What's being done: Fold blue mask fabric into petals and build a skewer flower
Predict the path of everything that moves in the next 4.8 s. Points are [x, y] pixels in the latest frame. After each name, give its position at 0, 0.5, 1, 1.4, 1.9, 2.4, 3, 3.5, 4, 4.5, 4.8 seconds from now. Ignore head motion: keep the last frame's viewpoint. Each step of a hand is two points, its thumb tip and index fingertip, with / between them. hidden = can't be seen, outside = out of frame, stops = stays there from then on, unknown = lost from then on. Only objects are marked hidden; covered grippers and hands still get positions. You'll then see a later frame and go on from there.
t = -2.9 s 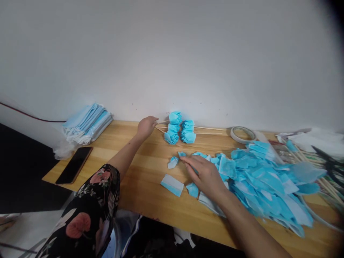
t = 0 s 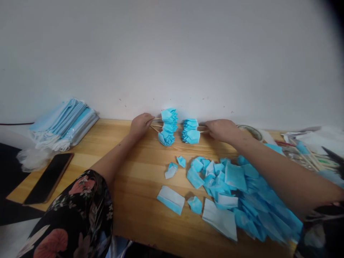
thin roll of tape: outside outside outside outside outside outside outside outside outside outside [339, 224]
left hand: [151, 120]/[154, 119] [153, 130]/[155, 128] [151, 130]/[152, 132] [151, 130]/[152, 128] [148, 121]/[150, 118] [149, 121]/[150, 122] [156, 158]/[159, 156] [165, 200]/[167, 198] [198, 239]/[204, 245] outside outside

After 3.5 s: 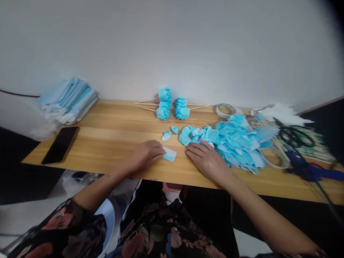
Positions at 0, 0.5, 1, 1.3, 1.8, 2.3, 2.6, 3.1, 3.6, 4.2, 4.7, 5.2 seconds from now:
thin roll of tape: [275, 157] [275, 157] [275, 157] [272, 156] [315, 154] [273, 153] [271, 150] [338, 144] outside [285, 156] [267, 159] [265, 159]
left hand: [163, 153]/[164, 155] [186, 165]/[190, 170] [201, 179]/[200, 182] [198, 187]/[197, 190] [196, 187]/[197, 190] [193, 188]/[197, 194] [200, 190]/[204, 196] [258, 164]/[262, 162] [251, 140]/[244, 143] [246, 138]/[267, 128] [189, 132]/[198, 125] [164, 154]/[165, 156]
right hand: [191, 156]/[182, 155] [228, 158]/[234, 143] [267, 161]/[261, 157] [273, 158]/[269, 158] [342, 161]/[325, 161] [267, 157]/[265, 162] [264, 157]/[257, 155] outside/[342, 127] outside [280, 145]/[265, 144] [269, 148]/[255, 140] [188, 169]/[180, 168]

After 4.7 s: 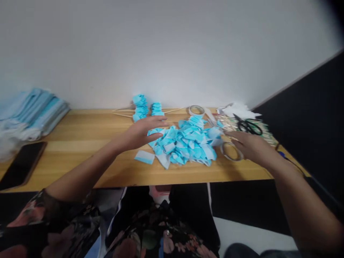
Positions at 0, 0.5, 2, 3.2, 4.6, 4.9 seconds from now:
blue and white mask fabric piece: [144, 140] [144, 140] [144, 140] [146, 128] [152, 132] [153, 128]
left hand: [161, 134]/[169, 127] [143, 158]/[145, 160] [149, 133]/[155, 134] [149, 128]/[149, 129] [150, 137]/[148, 142] [147, 133]/[144, 138]
right hand: [232, 140]/[221, 134] [166, 169]/[159, 169] [197, 137]/[192, 136] [151, 134]/[149, 137] [151, 133]/[151, 130] [155, 127]/[156, 128]

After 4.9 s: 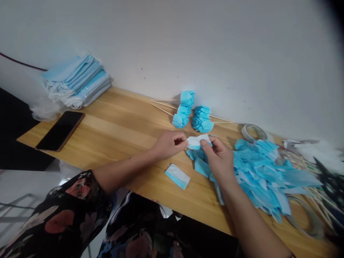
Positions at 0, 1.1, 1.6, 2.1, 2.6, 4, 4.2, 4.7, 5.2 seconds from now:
blue and white mask fabric piece: [198, 142] [194, 138] [194, 138] [191, 137] [190, 136] [190, 137] [191, 136] [193, 145] [192, 148]
left hand: [187, 143]/[181, 148] [188, 136]/[184, 137] [190, 137]/[184, 140] [194, 141]/[187, 143] [189, 138]/[186, 140] [192, 144]/[188, 144] [191, 143]/[187, 143] [190, 140]/[190, 136] [190, 142]/[185, 145]
right hand: [201, 141]/[198, 141] [198, 140]/[199, 139] [197, 140]/[199, 143] [194, 143]/[196, 138] [196, 147]/[196, 132] [192, 146]/[192, 136] [194, 143]/[193, 135] [195, 146]/[196, 144] [202, 142]/[197, 134]

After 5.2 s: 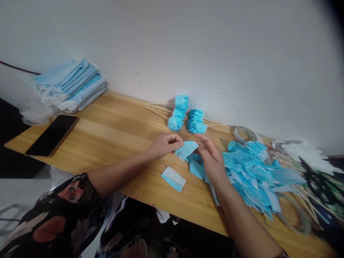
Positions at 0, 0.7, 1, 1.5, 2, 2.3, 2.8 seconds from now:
blue and white mask fabric piece: [187, 150] [184, 150] [193, 141] [186, 138] [185, 136] [183, 138] [183, 140]
right hand: [196, 144]/[192, 136] [188, 151]/[185, 141] [190, 145]/[191, 148] [198, 140]/[189, 137] [189, 148]/[192, 129] [187, 148]/[184, 144] [187, 147]/[188, 147]

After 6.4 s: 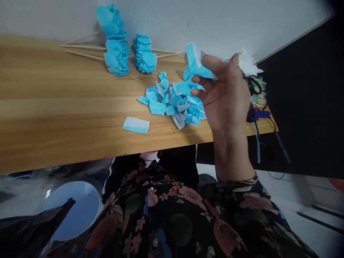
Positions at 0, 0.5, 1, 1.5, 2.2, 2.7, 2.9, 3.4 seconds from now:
blue and white mask fabric piece: [197, 63] [186, 76] [156, 95] [153, 81] [139, 77] [136, 75] [138, 77] [138, 82]
right hand: [234, 47]/[203, 61] [213, 61]/[186, 76] [163, 103]/[157, 100] [158, 90]/[154, 77] [145, 84]/[142, 68] [155, 79]/[152, 60] [150, 88]/[147, 74] [146, 90]/[148, 91]

